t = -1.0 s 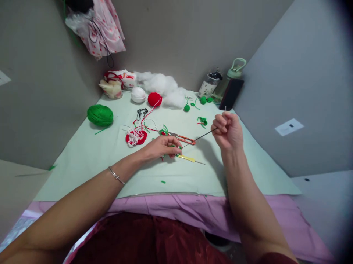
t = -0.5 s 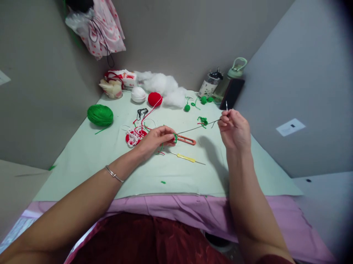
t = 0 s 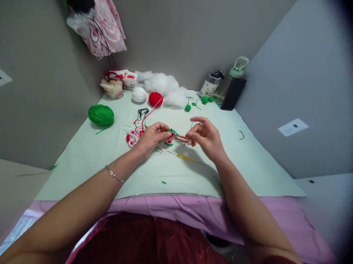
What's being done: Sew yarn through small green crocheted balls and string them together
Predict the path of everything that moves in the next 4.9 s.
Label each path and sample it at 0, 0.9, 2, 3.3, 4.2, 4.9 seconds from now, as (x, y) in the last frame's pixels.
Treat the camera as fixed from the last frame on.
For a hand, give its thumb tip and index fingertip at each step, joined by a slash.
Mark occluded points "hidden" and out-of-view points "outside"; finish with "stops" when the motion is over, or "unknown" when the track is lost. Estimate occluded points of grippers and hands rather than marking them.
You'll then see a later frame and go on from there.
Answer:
small green and red crocheted piece: (172, 134) (173, 134) (173, 135) (174, 136) (174, 137) (180, 142)
needle threaded with black yarn: (186, 137) (176, 136) (177, 137) (176, 138) (181, 135) (183, 137)
left hand: (174, 133)/(169, 131) (175, 134)/(170, 131) (175, 135)/(171, 132) (175, 137)/(173, 135) (176, 136)/(172, 133) (182, 144)/(178, 141)
right hand: (188, 132)/(191, 122) (178, 139)/(176, 142) (177, 139)/(177, 144) (176, 140)/(180, 147) (185, 138)/(183, 137) (184, 133)/(186, 136)

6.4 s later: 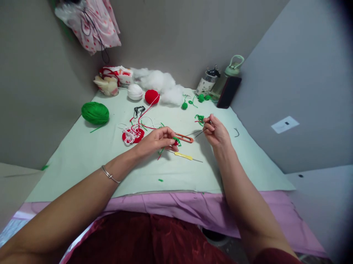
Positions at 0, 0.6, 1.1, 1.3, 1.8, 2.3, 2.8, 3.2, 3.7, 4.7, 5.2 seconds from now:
small green and red crocheted piece: (176, 142) (173, 135) (173, 131) (173, 132) (171, 131) (171, 133) (173, 136) (173, 136) (173, 137) (175, 134) (175, 134)
needle threaded with black yarn: (210, 120) (189, 123) (178, 130) (177, 131) (178, 132) (177, 135) stops
left hand: (178, 141)/(175, 139) (175, 136)/(171, 133) (174, 129)/(171, 133) (176, 131)/(171, 135) (172, 132)/(165, 133) (173, 134)/(165, 135) (174, 137)/(169, 138) (172, 136)/(168, 137) (173, 136)/(168, 137) (176, 136)/(171, 135) (176, 135)/(170, 134)
right hand: (208, 110)/(211, 119) (191, 122)/(188, 123) (180, 132)/(177, 132) (179, 133)/(176, 132) (181, 131)/(182, 132) (180, 133)/(179, 135) (180, 137)/(179, 139) (181, 137)/(181, 139) (181, 137)/(181, 139) (179, 136)/(183, 139) (178, 135)/(186, 138)

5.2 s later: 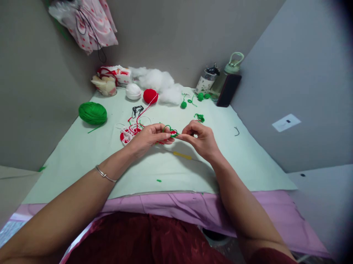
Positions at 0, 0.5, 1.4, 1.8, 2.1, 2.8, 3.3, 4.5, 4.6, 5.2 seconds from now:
small green and red crocheted piece: (173, 133) (173, 133) (173, 135) (173, 135) (172, 136) (172, 140) (174, 147) (170, 133) stops
needle threaded with black yarn: (176, 136) (177, 135) (177, 131) (176, 134) (174, 135) (172, 135) (197, 114) (175, 134) stops
left hand: (174, 135)/(168, 134) (174, 134)/(169, 134) (174, 133)/(168, 133) (176, 134)/(171, 135) (176, 135)/(171, 136) (177, 138)/(174, 139) (179, 143)/(174, 145) (173, 135)/(168, 132) (173, 136)/(167, 132) (172, 137)/(166, 136)
right hand: (176, 134)/(184, 138) (178, 135)/(179, 136) (180, 127)/(178, 130) (176, 129)/(179, 133) (172, 134)/(174, 135) (173, 132)/(176, 134) (196, 115)/(198, 120) (179, 137)/(179, 141) stops

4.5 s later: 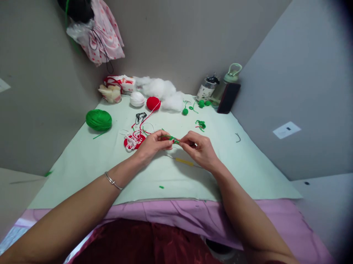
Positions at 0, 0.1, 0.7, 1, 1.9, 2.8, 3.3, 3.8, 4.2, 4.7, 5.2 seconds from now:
needle threaded with black yarn: (178, 141) (178, 141) (176, 140) (176, 143) (176, 140) (173, 141) (174, 141) (193, 134) (232, 127) (177, 138) (177, 140)
right hand: (182, 144)/(181, 147) (182, 144)/(181, 148) (181, 146)/(180, 149) (178, 143)/(178, 147) (177, 139)/(176, 139) (184, 134)/(184, 133) (176, 143)/(174, 144) (191, 132)/(191, 137) (235, 128)/(231, 132) (183, 138)/(179, 140) (183, 139)/(179, 143)

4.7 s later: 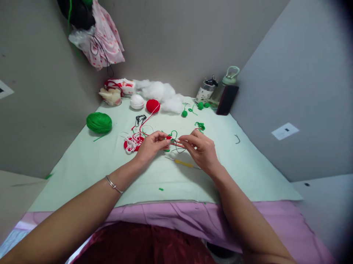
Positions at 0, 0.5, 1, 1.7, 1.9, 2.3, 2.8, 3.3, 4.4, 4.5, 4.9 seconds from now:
small green and red crocheted piece: (170, 140) (171, 141) (174, 142) (176, 142) (176, 142) (175, 145) (172, 148) (175, 150) (173, 144) (173, 144) (169, 143)
needle threaded with black yarn: (176, 140) (177, 142) (178, 144) (179, 143) (179, 143) (177, 145) (173, 146) (195, 135) (201, 130) (200, 130) (186, 145)
left hand: (173, 140)/(169, 139) (175, 142)/(170, 140) (174, 140)/(174, 142) (176, 141)/(177, 142) (177, 142)/(176, 142) (177, 143)/(173, 142) (176, 148)/(171, 146) (178, 151)/(173, 148) (175, 144)/(172, 142) (174, 144)/(172, 141) (171, 142)/(169, 141)
right hand: (182, 140)/(178, 142) (182, 141)/(179, 145) (183, 143)/(181, 145) (181, 143)/(180, 144) (180, 143)/(179, 145) (179, 144)/(178, 144) (176, 148)/(173, 150) (189, 136)/(191, 139) (203, 131)/(202, 131) (200, 131)/(198, 132) (190, 143)/(189, 146)

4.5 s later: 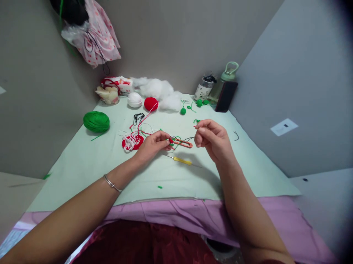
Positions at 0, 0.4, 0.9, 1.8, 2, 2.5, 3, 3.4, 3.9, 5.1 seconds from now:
small green and red crocheted piece: (171, 142) (167, 141) (162, 133) (166, 138) (166, 138) (166, 141) stops
needle threaded with black yarn: (197, 126) (184, 142) (176, 151) stops
red thread snips: (182, 143) (182, 143) (185, 136) (181, 137) (178, 140) (178, 142) stops
left hand: (172, 141)/(170, 139) (169, 140)/(167, 139) (159, 129)/(158, 128) (166, 134)/(164, 135) (166, 134)/(165, 136) (168, 135)/(171, 138) (168, 138)/(170, 134) stops
right hand: (198, 128)/(197, 129) (189, 141)/(188, 143) (193, 142)/(188, 141) (184, 142)/(183, 139) (180, 143)/(178, 141) (178, 145)/(178, 143) stops

